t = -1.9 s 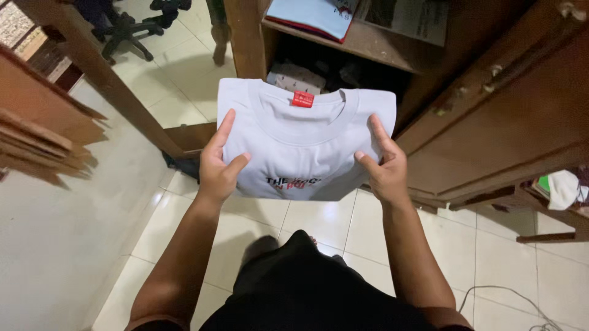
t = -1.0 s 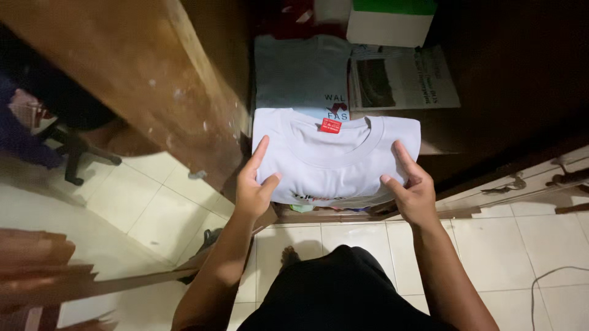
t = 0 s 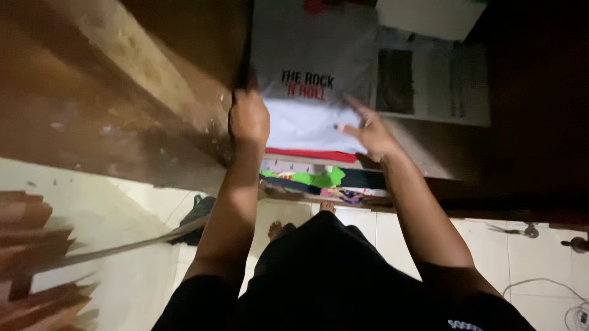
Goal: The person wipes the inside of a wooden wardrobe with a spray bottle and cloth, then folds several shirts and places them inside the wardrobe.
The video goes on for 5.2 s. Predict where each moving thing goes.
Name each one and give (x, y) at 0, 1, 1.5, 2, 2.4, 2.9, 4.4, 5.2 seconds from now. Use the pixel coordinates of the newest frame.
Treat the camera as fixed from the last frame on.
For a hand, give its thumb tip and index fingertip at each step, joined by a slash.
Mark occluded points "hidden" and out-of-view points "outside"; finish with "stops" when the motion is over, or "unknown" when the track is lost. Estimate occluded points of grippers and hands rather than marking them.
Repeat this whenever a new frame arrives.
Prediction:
left hand: (256, 93)/(256, 96) (263, 48)/(254, 25) (250, 115)/(249, 90) (288, 136)/(293, 123) (314, 160)/(321, 146) (291, 157)/(299, 144) (343, 152)/(350, 139) (330, 162)/(338, 150)
right hand: (339, 126)/(351, 93) (350, 55)/(363, 37) (331, 140)/(337, 114) (333, 152)/(342, 127) (299, 92)/(299, 69) (310, 128)/(312, 99) (375, 110)/(355, 110) (364, 36)/(367, 20)

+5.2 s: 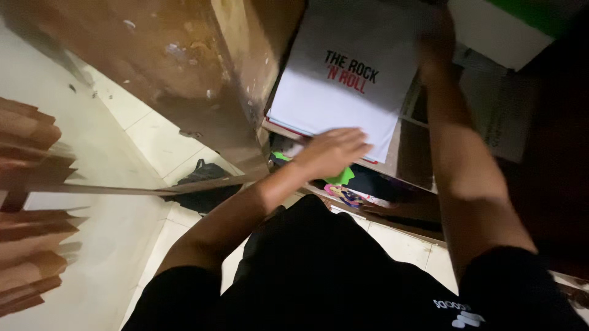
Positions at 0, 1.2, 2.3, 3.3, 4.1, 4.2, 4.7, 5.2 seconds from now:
left hand: (355, 154)/(366, 144) (314, 199)/(319, 169) outside outside outside outside outside outside
right hand: (421, 35)/(430, 18) (349, 223)/(371, 206) outside outside outside outside outside outside

